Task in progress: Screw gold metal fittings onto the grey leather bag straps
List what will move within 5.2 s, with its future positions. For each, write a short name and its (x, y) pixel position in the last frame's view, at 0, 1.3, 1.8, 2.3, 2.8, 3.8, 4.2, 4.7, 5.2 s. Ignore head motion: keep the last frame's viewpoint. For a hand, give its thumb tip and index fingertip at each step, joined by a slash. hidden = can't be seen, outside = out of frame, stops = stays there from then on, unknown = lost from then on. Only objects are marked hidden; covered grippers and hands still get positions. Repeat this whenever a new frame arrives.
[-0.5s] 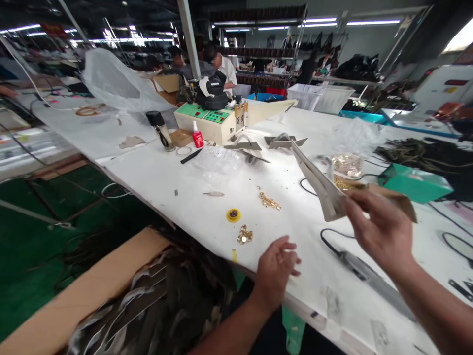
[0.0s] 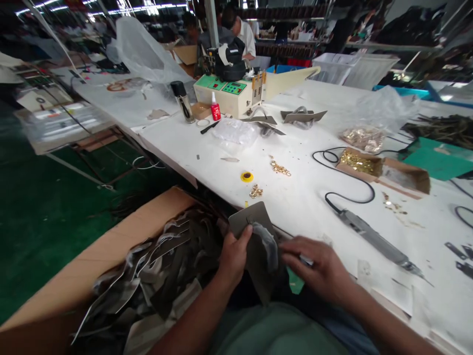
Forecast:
grey leather panel with wrapped handle: (258, 247) (252, 243) (260, 236) (279, 228) (292, 232) (301, 274) (306, 268) (313, 250) (316, 249)
small gold metal fitting: hidden hidden (279, 215) (293, 234) (305, 235) hidden hidden hidden hidden
left hand: (254, 225)/(253, 224) (249, 230)/(248, 227) (263, 232)/(259, 229) (282, 240)/(281, 235) (299, 250)/(303, 240) (325, 239)/(314, 207) (335, 241)/(322, 215) (330, 234)/(325, 216) (328, 235)/(324, 217)
right hand: (284, 259)/(277, 252) (271, 199)/(272, 199) (278, 219)/(279, 219) (292, 237)/(291, 239) (306, 238)/(305, 243) (342, 247)/(329, 247) (343, 244)/(335, 248) (333, 234)/(340, 241) (330, 236)/(333, 234)

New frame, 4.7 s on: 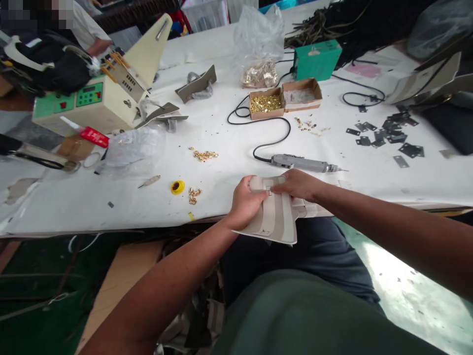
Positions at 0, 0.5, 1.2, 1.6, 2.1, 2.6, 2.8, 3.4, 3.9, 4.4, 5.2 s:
left hand: (269, 192)/(259, 178) (269, 192)/(260, 178) (265, 191)/(267, 186) stops
right hand: (270, 191)/(277, 193) (272, 191)/(274, 188) (270, 188)/(274, 186) (320, 147)/(319, 150) (335, 129)/(333, 129) (373, 151)/(373, 149) (375, 157)/(373, 158) (335, 124)/(333, 129) (330, 126)/(329, 130) (328, 126)/(329, 127) (329, 125)/(331, 125)

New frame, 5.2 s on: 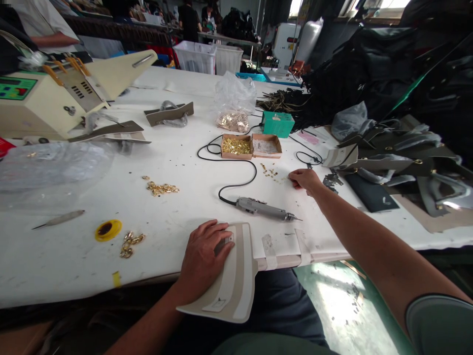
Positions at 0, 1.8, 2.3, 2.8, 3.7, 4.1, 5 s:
grey leather panel with wrapped handle: (229, 274) (236, 238) (236, 235) (235, 264) (243, 274) (243, 276) (238, 266)
left hand: (228, 242)/(231, 235) (233, 252)/(230, 240) (235, 251)/(230, 240) (233, 253)/(233, 243) (233, 247)/(232, 238) (233, 248)/(233, 238) (230, 251)/(231, 240)

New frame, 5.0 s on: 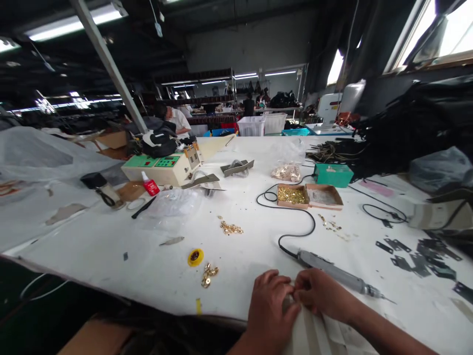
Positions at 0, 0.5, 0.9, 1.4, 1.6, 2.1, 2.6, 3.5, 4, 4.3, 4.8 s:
grey leather panel with wrapped handle: (310, 333) (315, 342) (317, 347) (317, 338) (319, 341) (319, 348) outside (321, 354) (321, 353) (321, 351) (315, 342)
grey electric screwdriver: (334, 273) (334, 273) (334, 273) (334, 271) (325, 247) (328, 249) (324, 256) (326, 260) (329, 263) (327, 265) (311, 258)
right hand: (300, 299)/(300, 297) (300, 294)/(305, 302) (299, 294)/(305, 299) (339, 281)/(340, 266) (337, 269)/(331, 257) (302, 258)/(310, 268) (296, 265)/(306, 281) (295, 273)/(309, 286) (295, 275)/(308, 286) (293, 277)/(305, 283) (287, 273)/(300, 284)

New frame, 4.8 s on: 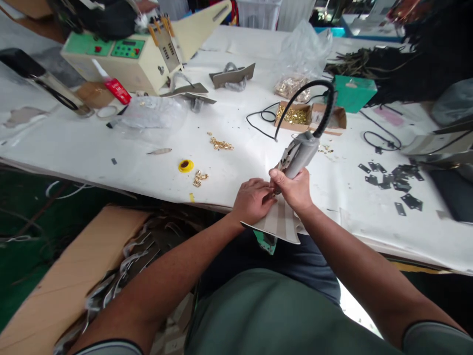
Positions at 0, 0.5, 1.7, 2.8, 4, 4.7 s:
grey leather panel with wrapped handle: (278, 220) (284, 210) (272, 260) (226, 246) (291, 271) (280, 253)
grey electric screwdriver: (296, 160) (299, 176) (306, 183) stops
small gold metal fitting: hidden hidden hidden (209, 180) (291, 260) (280, 242)
left hand: (275, 201)/(276, 194) (273, 202)/(273, 183) (244, 252)/(231, 224) (222, 237)/(224, 232) (276, 261)/(287, 261) (274, 247)/(280, 246)
right hand: (268, 172)/(277, 184) (298, 182)/(301, 173) (286, 246)/(274, 239) (209, 182)/(210, 182) (295, 264)/(290, 264) (298, 279)/(281, 244)

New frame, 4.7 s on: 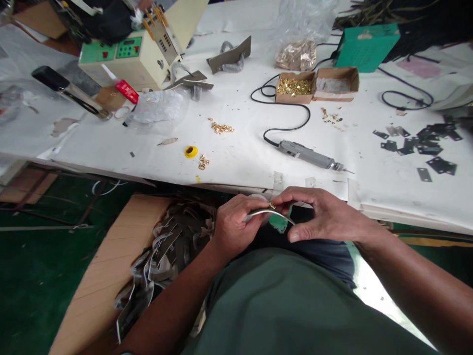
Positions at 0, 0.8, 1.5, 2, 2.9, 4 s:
grey leather panel with wrapped handle: (271, 215) (261, 209) (262, 212) (261, 211) stops
left hand: (266, 211)/(271, 209) (266, 181)/(264, 172) (267, 182)/(268, 177) (265, 177)/(268, 175) stops
right hand: (284, 233)/(273, 208) (272, 178)/(278, 184) (270, 173)/(276, 177) (270, 171)/(272, 168) (356, 126)/(354, 126) (358, 126)/(356, 130)

